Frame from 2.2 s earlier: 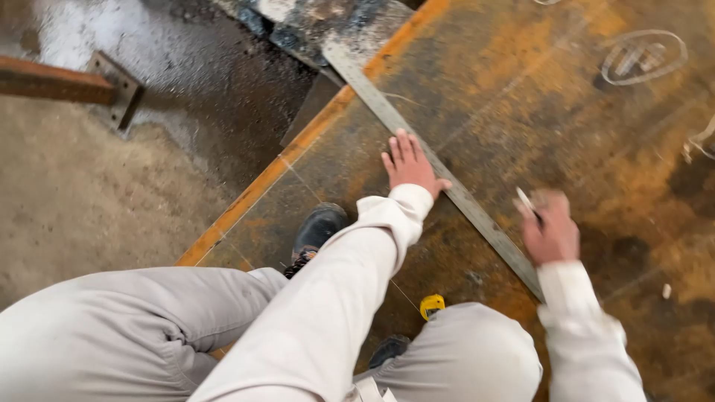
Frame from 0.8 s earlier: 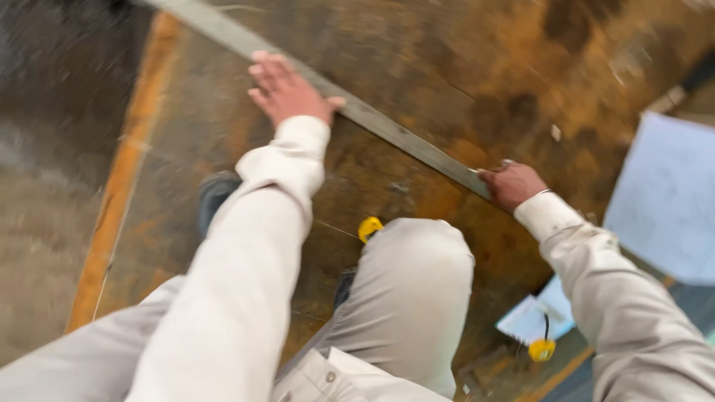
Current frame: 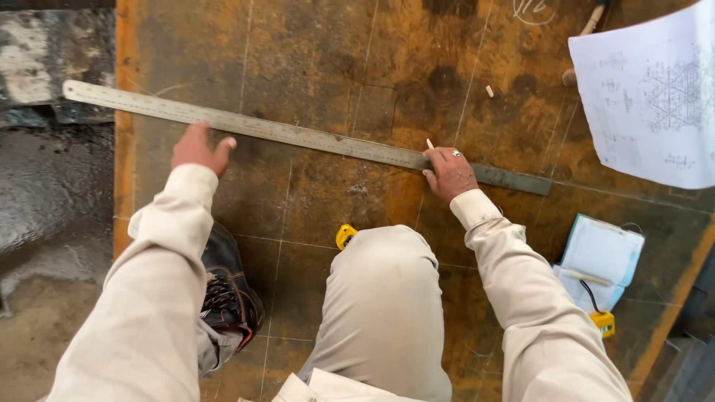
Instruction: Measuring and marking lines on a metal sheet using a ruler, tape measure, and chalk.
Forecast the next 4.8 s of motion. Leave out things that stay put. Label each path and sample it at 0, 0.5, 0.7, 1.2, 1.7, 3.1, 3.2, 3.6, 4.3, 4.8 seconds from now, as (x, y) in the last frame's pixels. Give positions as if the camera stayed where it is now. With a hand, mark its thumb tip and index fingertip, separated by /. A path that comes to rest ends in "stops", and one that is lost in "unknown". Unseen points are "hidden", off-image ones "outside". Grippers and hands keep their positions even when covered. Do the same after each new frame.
long steel ruler: (307, 137) (327, 146) (338, 115) (359, 69) stops
yellow tape measure: (346, 236) (346, 236) (346, 236) (346, 236) (346, 236) (346, 236) (346, 236) (346, 236) (354, 236) (25, 367)
thin white chalk stick: (430, 145) (426, 151) (430, 123) hidden hidden hidden hidden hidden hidden hidden
left hand: (232, 141)/(199, 123) (196, 219)/(191, 185) (100, 277)/(87, 215) unknown
right hand: (427, 172)/(427, 154) (420, 169)/(425, 164) (430, 134)/(434, 137) (423, 164)/(415, 151) (448, 225)/(463, 211) (439, 235)/(469, 195) (439, 235)/(471, 195) (455, 204)/(468, 187) (378, 170)/(377, 154) (238, 173)/(198, 144)

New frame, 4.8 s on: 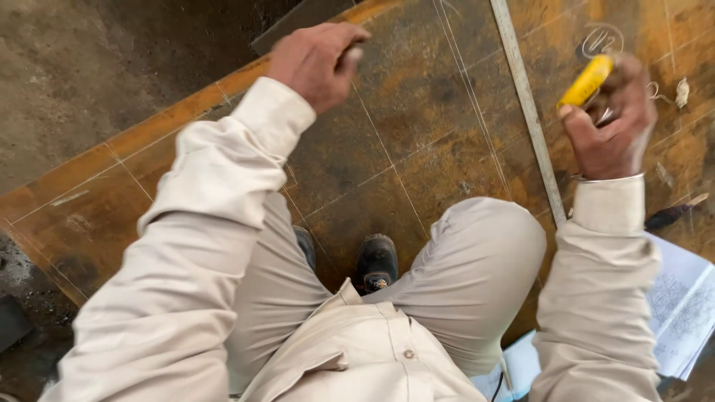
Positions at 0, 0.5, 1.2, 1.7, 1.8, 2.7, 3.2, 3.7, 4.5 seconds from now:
yellow tape measure: (588, 83) (335, 65) (271, 17) (167, 37) (160, 66) (227, 63) (290, 60) (359, 56) (380, 65)
left hand: (363, 55)/(360, 45) (355, 35)/(382, 37) outside (166, 28)/outside (142, 53)/outside (229, 52)/(240, 7) (290, 51)/(306, 10) (355, 44)/(362, 33) (379, 45)/(381, 42)
right hand: (569, 110)/(591, 76) (413, 82)/(427, 40) (457, 44)/(459, 48) (341, 100)/(342, 57) (337, 93)/(340, 50) (351, 101)/(342, 56) (343, 128)/(355, 89) (366, 188)/(392, 153) (378, 190)/(407, 168)

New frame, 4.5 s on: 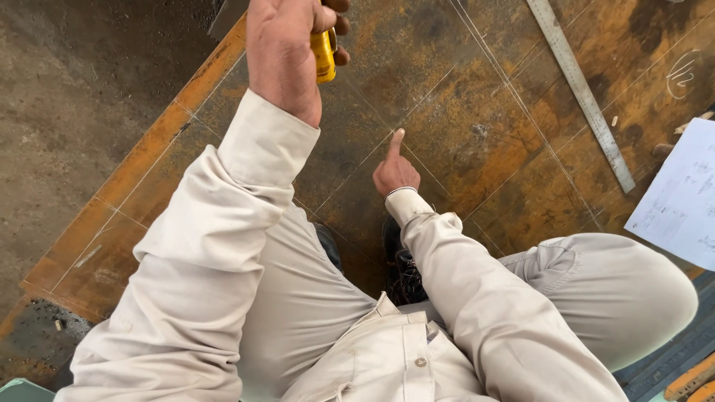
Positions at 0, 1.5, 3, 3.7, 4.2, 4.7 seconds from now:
yellow tape measure: (323, 50) (378, 65) hidden hidden hidden (125, 104)
left hand: (319, 15)/(322, 10) (384, 33)/(384, 33) unknown
right hand: (384, 161)/(409, 129) (441, 224)/(467, 207) (439, 244)/(463, 220) (468, 274)/(499, 257) (483, 295)/(514, 280) (474, 277)/(506, 260)

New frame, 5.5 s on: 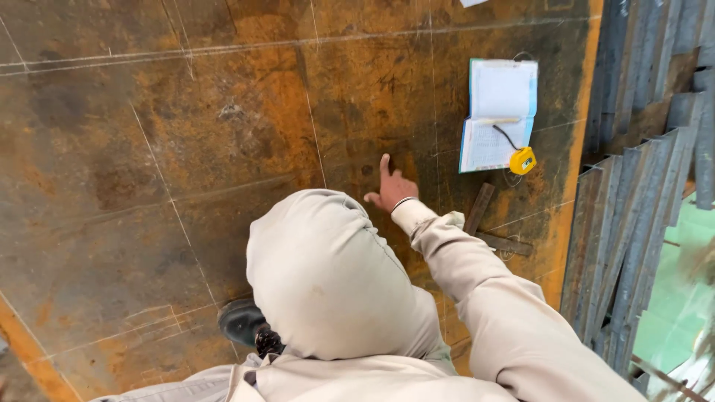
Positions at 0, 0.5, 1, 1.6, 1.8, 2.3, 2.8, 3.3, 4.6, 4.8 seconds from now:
right hand: (367, 191)/(388, 151) (376, 193)/(394, 155) (376, 193)/(397, 153) (507, 339)/(513, 337) outside (511, 358)/(514, 357) (507, 336)/(514, 340) (480, 300)/(475, 267) (411, 268)/(404, 229) (420, 260)/(426, 225)

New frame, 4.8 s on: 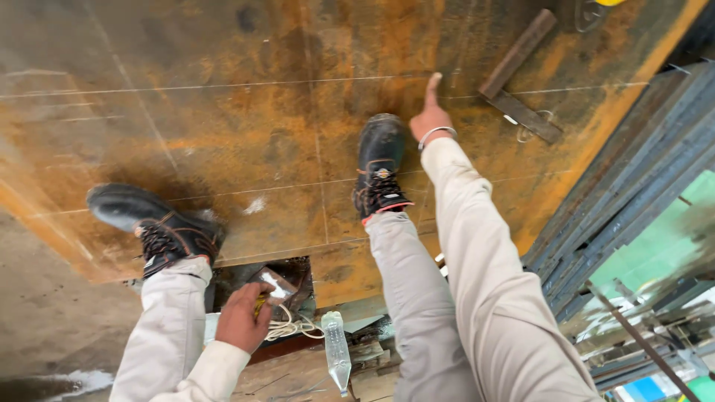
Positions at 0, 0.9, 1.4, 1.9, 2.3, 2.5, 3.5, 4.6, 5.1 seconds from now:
left hand: (266, 305)/(267, 291) (254, 308)/(258, 289) (251, 310)/(255, 290) (242, 314)/(248, 291) (238, 327)/(251, 306) (232, 333)/(245, 312) (228, 356)/(248, 317) (205, 349)/(227, 315) (217, 353)/(238, 320)
right hand: (418, 121)/(439, 73) (330, 121)/(348, 70) (338, 131)/(328, 75) (307, 124)/(309, 74) (215, 123)/(217, 73) (181, 127)/(172, 75) (132, 121)/(115, 69) (81, 124)/(2, 76) (172, 134)/(130, 78)

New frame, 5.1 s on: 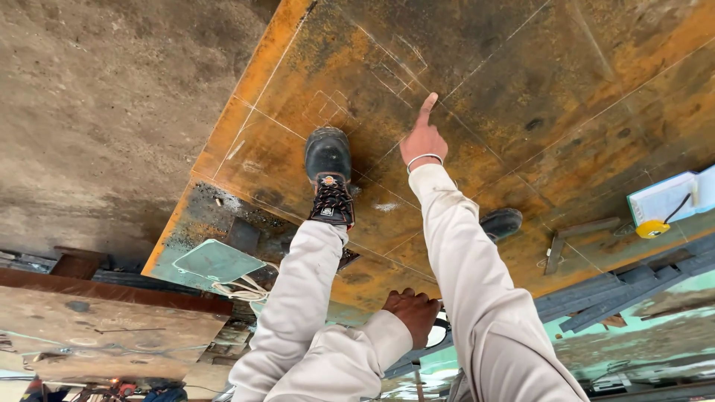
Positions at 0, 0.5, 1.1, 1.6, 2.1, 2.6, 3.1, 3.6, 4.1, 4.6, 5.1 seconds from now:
yellow tape measure: hidden hidden hidden (400, 290) (376, 329) (385, 333) (360, 335) (307, 350) (272, 389) outside (441, 368)
left hand: (418, 331)/(429, 312) (415, 332)/(427, 313) (399, 305)/(400, 291) (408, 292)/(402, 282) (383, 339)/(371, 318) (395, 344)/(385, 323) (369, 346)/(362, 328) (314, 351)/(315, 335) (285, 398)/(271, 379) outside (454, 376)/(447, 353)
right hand: (411, 136)/(438, 93) (420, 134)/(443, 96) (419, 251)/(430, 252) (440, 306)/(438, 304) (432, 322)/(434, 320) (417, 299)/(421, 297) (394, 295)/(397, 291) (362, 318)/(374, 323) (300, 384)/(301, 376) outside outside

